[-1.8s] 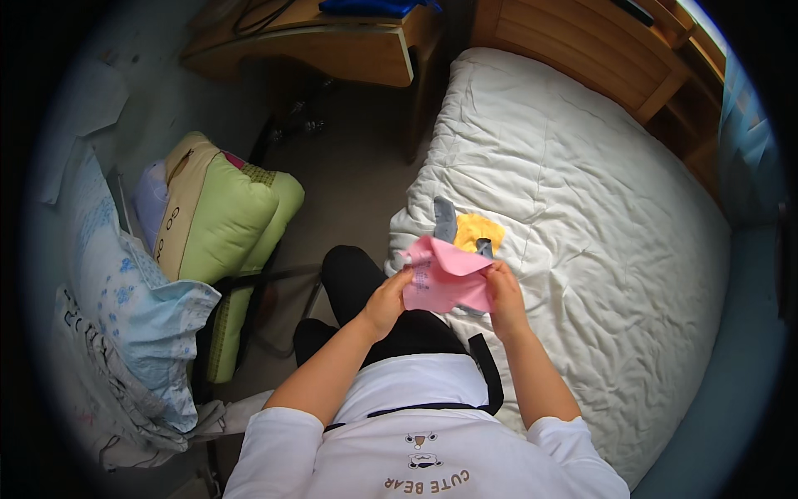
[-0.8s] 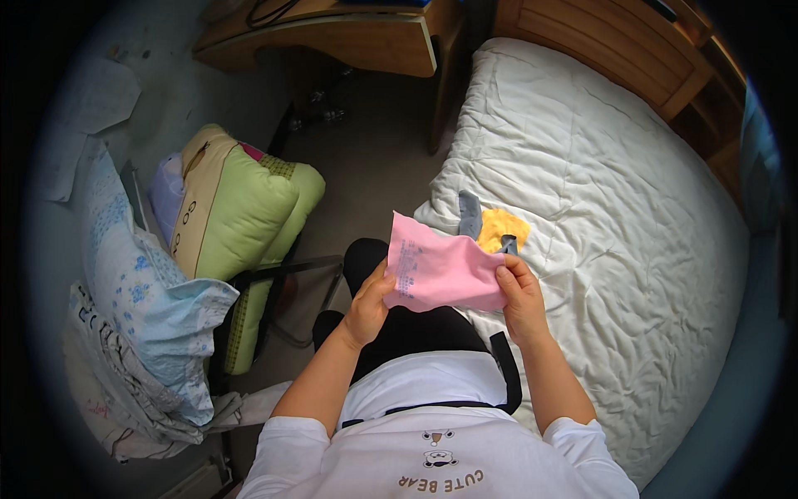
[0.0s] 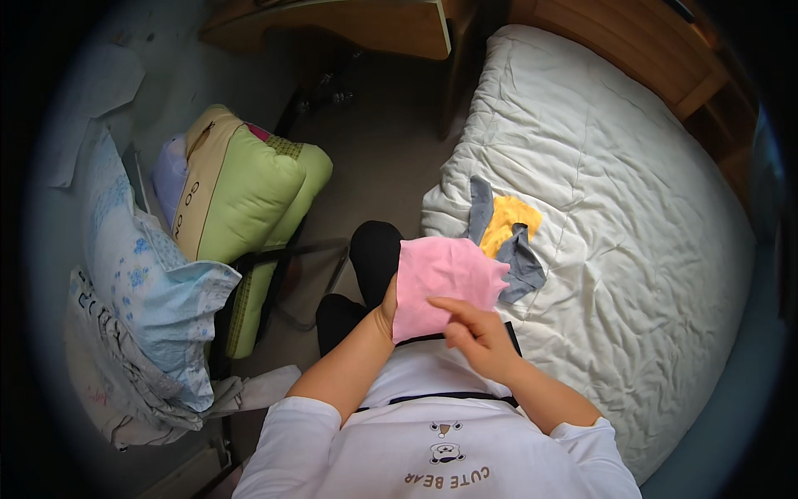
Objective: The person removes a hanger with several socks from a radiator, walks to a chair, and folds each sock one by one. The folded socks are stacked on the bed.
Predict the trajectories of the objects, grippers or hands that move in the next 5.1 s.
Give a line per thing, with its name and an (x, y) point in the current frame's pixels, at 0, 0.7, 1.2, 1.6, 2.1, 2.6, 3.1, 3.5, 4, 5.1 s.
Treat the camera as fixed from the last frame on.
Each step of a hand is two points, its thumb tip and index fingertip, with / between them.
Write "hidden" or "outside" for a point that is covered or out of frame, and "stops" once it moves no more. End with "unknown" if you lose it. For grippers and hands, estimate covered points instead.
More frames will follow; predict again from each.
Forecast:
pink cloth: (445, 282) (443, 279) (452, 270) (453, 271) (461, 269) (465, 270) (428, 282) (407, 290) stops
gray cloth: (522, 266) (522, 266) (522, 266) (522, 266) (522, 266) (522, 266) (522, 266) (522, 266) (500, 270) (419, 302)
left hand: (427, 253)/(471, 249) (395, 239)/(447, 241) (398, 253)/(434, 248) (398, 253)/(430, 246) (419, 279)/(433, 254) (424, 285)/(439, 253) (383, 287)/(398, 262) (365, 286)/(347, 257) (427, 286)/(431, 265) (402, 278)/(424, 282)
right hand: (453, 322)/(436, 300) (504, 268)/(494, 269) (512, 268)/(501, 254) (513, 267)/(501, 252) (517, 265)/(505, 252) (523, 261)/(509, 250) (474, 271)/(464, 261) (509, 274)/(511, 262) (527, 262)/(524, 267) (485, 270)/(473, 279)

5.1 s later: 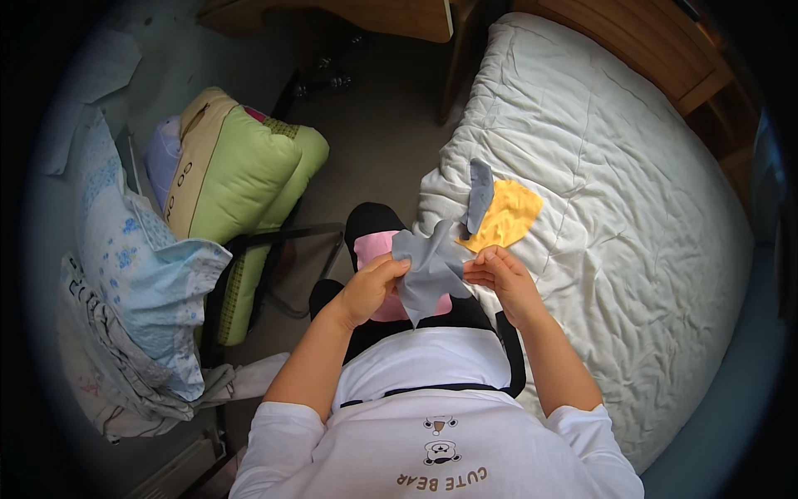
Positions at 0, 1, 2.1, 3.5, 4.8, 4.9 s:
gray cloth: (430, 268) (426, 257) (419, 270) (386, 278) (393, 288) (393, 288)
left hand: (402, 259)/(424, 264) (393, 262)/(406, 255) (370, 262)/(380, 262) (382, 279)/(389, 269) (392, 271)/(397, 263) (392, 269)/(396, 261)
right hand: (488, 253)/(475, 262) (477, 259)/(468, 250) (486, 255)/(487, 254) (408, 315)/(395, 295) (524, 221)/(523, 227) (527, 221)/(526, 227)

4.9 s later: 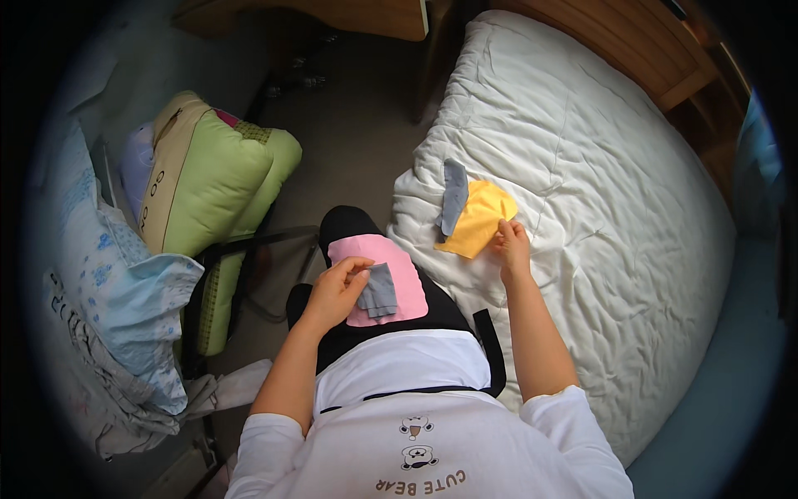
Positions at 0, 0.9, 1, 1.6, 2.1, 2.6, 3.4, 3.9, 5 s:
yellow cloth: (480, 217) (407, 276) (413, 280) (403, 283) (381, 264) (391, 259) (391, 281) (354, 295) (356, 308)
gray cloth: (454, 195) (454, 195) (454, 195) (454, 195) (454, 195) (454, 195) (454, 195) (454, 195) (415, 255)
left hand: (365, 274)/(369, 266) (414, 289)/(413, 279) (414, 288)/(411, 282) (379, 256)/(412, 268) (366, 257)/(378, 245) (380, 280)/(386, 254) (388, 267)/(392, 268) (360, 284)/(366, 275) (394, 270)/(369, 229)
right hand: (502, 220)/(501, 226) (451, 284)/(453, 275) (454, 289)/(456, 279) (474, 268)/(450, 252) (460, 262)/(460, 234) (464, 261)/(457, 247) (438, 259)/(430, 264) (440, 262)/(426, 265) (461, 247)/(443, 262)

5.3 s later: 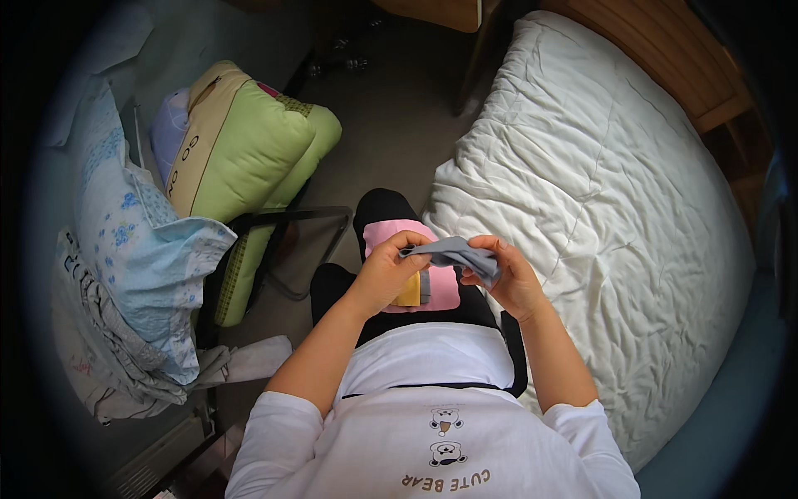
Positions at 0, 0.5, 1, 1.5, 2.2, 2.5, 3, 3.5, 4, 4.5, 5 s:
gray cloth: (453, 254) (447, 252) (437, 266) (443, 237) (418, 244) (422, 234) (430, 241) (441, 235) (446, 254) (442, 250) (404, 289)
left hand: (426, 253)/(431, 248) (412, 241)/(423, 242) (398, 227)/(410, 224) (408, 256)/(397, 203) (386, 225)/(414, 218) (383, 227)/(399, 215) (378, 233)/(381, 229) (391, 241)/(388, 212) (392, 241)/(407, 241) (390, 239)/(403, 245) (394, 283)/(405, 272)
right hand: (502, 240)/(474, 247) (489, 242)/(471, 235) (488, 238)/(470, 228) (487, 258)/(486, 213) (464, 255)/(429, 264) (460, 258)/(452, 249) (497, 239)/(489, 249) (505, 234)/(503, 238) (512, 228)/(502, 230) (493, 239)/(496, 220) (419, 329)/(402, 308)

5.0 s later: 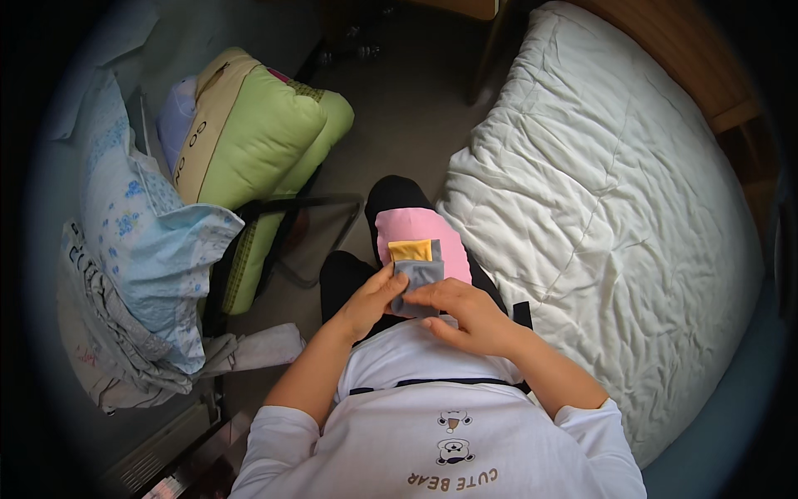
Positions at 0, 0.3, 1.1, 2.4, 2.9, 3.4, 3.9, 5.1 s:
pink cloth: (421, 232) (421, 232) (421, 232) (438, 257) (447, 269) (445, 262) (480, 265) (449, 268)
gray cloth: (436, 251) (436, 251) (435, 273) (549, 230) stops
yellow cloth: (410, 251) (410, 251) (419, 243) (534, 204) stops
gray cloth: (418, 281) (407, 272) (413, 270) (533, 226) stops
left hand: (407, 274)/(418, 262) (399, 265)/(409, 259) (389, 253)/(375, 242) (388, 234)/(401, 219) (373, 264)/(391, 267) (381, 249)/(392, 216) (401, 256)/(418, 217) (439, 266)/(448, 263)
right hand: (432, 322)/(415, 300) (445, 296)/(431, 288) (438, 258)/(452, 256) (485, 257)/(471, 239) (515, 264)/(498, 262) (510, 231)/(493, 223) (499, 242)/(482, 252) (480, 251)/(480, 251)

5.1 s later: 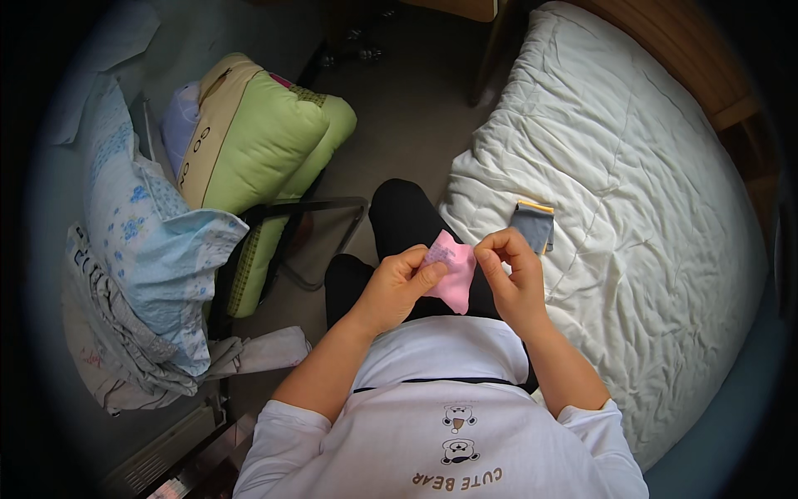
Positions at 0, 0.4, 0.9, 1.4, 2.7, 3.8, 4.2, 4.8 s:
pink cloth: (451, 269) (441, 271) (453, 258) (466, 254) (467, 270) (442, 273) (444, 263) (443, 264)
left hand: (441, 268)/(450, 264) (419, 248)/(444, 248) (419, 245)/(440, 233) (463, 278)/(461, 243) (438, 276)/(453, 267) (432, 269)/(444, 250) (428, 261)/(439, 251) (424, 260)/(438, 251)
right hand: (481, 252)/(481, 252) (485, 236)/(483, 213) (486, 240)/(467, 238) (475, 248)/(458, 254) (523, 222)/(503, 226) (466, 272)/(451, 270) stops

